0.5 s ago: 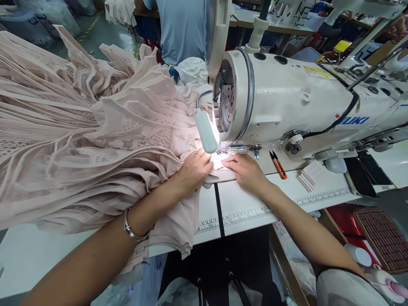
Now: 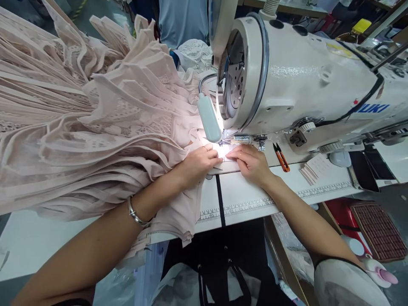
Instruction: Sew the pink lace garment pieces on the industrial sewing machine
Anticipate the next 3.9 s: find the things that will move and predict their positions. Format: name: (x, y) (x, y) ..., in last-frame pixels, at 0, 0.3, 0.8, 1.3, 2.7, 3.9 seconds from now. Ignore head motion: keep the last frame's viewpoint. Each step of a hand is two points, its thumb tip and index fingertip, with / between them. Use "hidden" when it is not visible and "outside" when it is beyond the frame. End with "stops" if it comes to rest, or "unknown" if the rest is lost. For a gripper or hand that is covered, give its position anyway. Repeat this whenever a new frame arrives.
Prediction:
pink lace garment piece: (190, 139) (190, 139) (190, 135) (190, 135) (184, 139) (189, 130)
left hand: (218, 159)/(220, 163) (217, 160)/(214, 164) (211, 161)/(218, 164) (206, 160)/(219, 160) (210, 154)/(210, 161) (209, 145)/(210, 147)
right hand: (239, 156)/(225, 158) (238, 157)/(226, 162) (236, 162)/(223, 167) (235, 161)/(221, 164) (238, 157)/(222, 148) (241, 156)/(223, 149)

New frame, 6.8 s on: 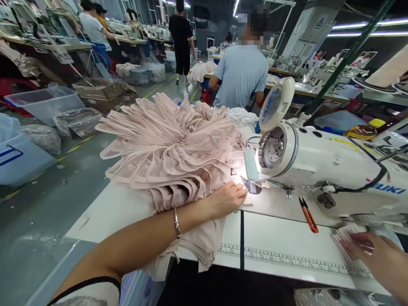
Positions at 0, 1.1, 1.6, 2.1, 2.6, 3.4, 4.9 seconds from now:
pink lace garment piece: (220, 173) (218, 180) (218, 182) (217, 183) (217, 184) (219, 185) (222, 179)
small pink fabric tab: (353, 236) (266, 205) (254, 201) (255, 201) (255, 201) (254, 200) (254, 195)
left hand: (241, 197)/(241, 199) (240, 200)/(246, 195) (243, 205)/(248, 197) (240, 202)/(248, 196) (240, 203)/(249, 196) (242, 208)/(251, 200) (249, 201)/(254, 197)
right hand: (346, 234)/(355, 240) (280, 198)/(270, 203) (265, 202)/(261, 204) (264, 205)/(263, 211) (269, 206)/(265, 211) (257, 194)/(257, 199) (264, 199)/(248, 188)

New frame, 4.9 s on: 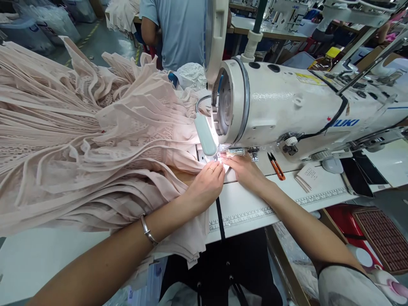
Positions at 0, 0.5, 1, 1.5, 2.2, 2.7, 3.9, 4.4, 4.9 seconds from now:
pink lace garment piece: (186, 160) (186, 159) (185, 158) (186, 159) (185, 160) (185, 160) (183, 147) stops
left hand: (218, 174)/(224, 168) (219, 173)/(224, 166) (217, 171)/(223, 165) (218, 173)/(222, 169) (219, 174)/(225, 170) (219, 171)/(223, 167) (211, 169)/(212, 169) (215, 169)/(215, 172) (213, 171)/(215, 172)
right hand: (235, 166)/(218, 160) (233, 165)/(217, 159) (233, 165)/(217, 158) (235, 167)/(218, 159) (237, 167)/(218, 161) (233, 164)/(218, 161) (234, 167)/(220, 166) (235, 165)/(223, 169) (230, 172)/(220, 178)

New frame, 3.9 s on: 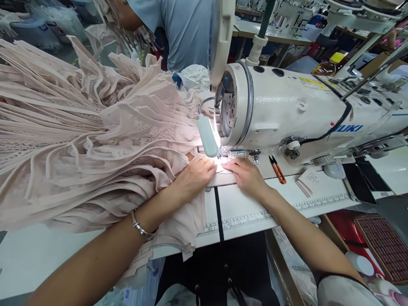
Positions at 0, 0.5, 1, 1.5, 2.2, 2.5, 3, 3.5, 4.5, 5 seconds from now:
small pink fabric tab: (221, 165) (221, 165) (223, 167) (223, 165) (222, 168) (222, 167) (226, 164) (227, 171) (226, 168) (225, 167)
left hand: (212, 170)/(213, 170) (216, 170)/(215, 174) (214, 173)/(216, 174) (204, 172)/(219, 170) (216, 170)/(217, 165) (215, 168)/(214, 161) (213, 163)/(214, 161) (216, 165)/(215, 154) (214, 165)/(214, 153) (213, 163)/(214, 157)
right hand: (235, 169)/(221, 167) (236, 167)/(224, 170) (231, 174)/(221, 179) (234, 172)/(220, 175) (233, 170)/(218, 166) (234, 169)/(216, 163) (233, 165)/(224, 162) (237, 168)/(221, 163) (236, 168)/(221, 159) (233, 167)/(221, 159)

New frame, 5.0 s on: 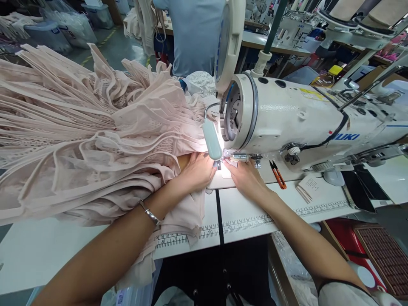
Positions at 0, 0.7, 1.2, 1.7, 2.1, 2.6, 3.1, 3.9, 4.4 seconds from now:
pink lace garment piece: hidden (189, 195) (182, 169) (181, 171) (189, 173) (187, 168) (187, 169) (190, 170) (190, 163)
small pink fabric tab: hidden (318, 188) (317, 186) (316, 184) (252, 194) (234, 177) (227, 178) (226, 173) (229, 171)
left hand: (215, 166)/(216, 160) (191, 226)/(184, 231) (200, 189)/(206, 184) (205, 182)/(210, 184) (219, 185)/(222, 181) (214, 182)/(218, 177) (214, 180)/(221, 173) (218, 182)/(225, 177) (221, 183)/(228, 176)
right hand: (235, 171)/(222, 162) (210, 217)/(204, 209) (283, 192)/(279, 185) (321, 182)/(322, 192) (263, 180)/(252, 175) (239, 180)/(242, 186) (231, 173)/(231, 176) (228, 173)/(223, 176) (239, 174)/(220, 167)

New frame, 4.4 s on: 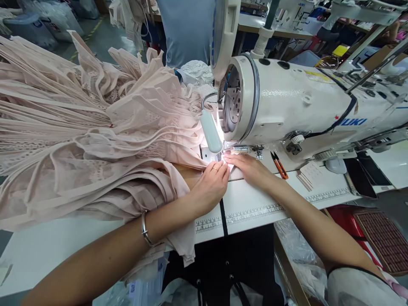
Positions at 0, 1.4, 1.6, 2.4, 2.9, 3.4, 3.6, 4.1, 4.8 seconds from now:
pink lace garment piece: (190, 158) (186, 154) (187, 154) (189, 148) (190, 149) (188, 147) (189, 147) (188, 143) (188, 142)
left hand: (222, 176)/(229, 169) (219, 170)/(227, 163) (219, 170)/(227, 163) (215, 166)/(219, 167) (218, 167)/(217, 172) (211, 171)/(218, 170) (207, 170)/(218, 170) (217, 170)/(218, 165) (218, 166)/(214, 162)
right hand: (240, 167)/(221, 161) (235, 163)/(221, 158) (234, 162)/(220, 159) (238, 165)/(225, 163) (238, 165)/(227, 169) (235, 168)/(224, 174) (235, 169)/(223, 173) (236, 167)/(222, 167) (238, 166)/(220, 159)

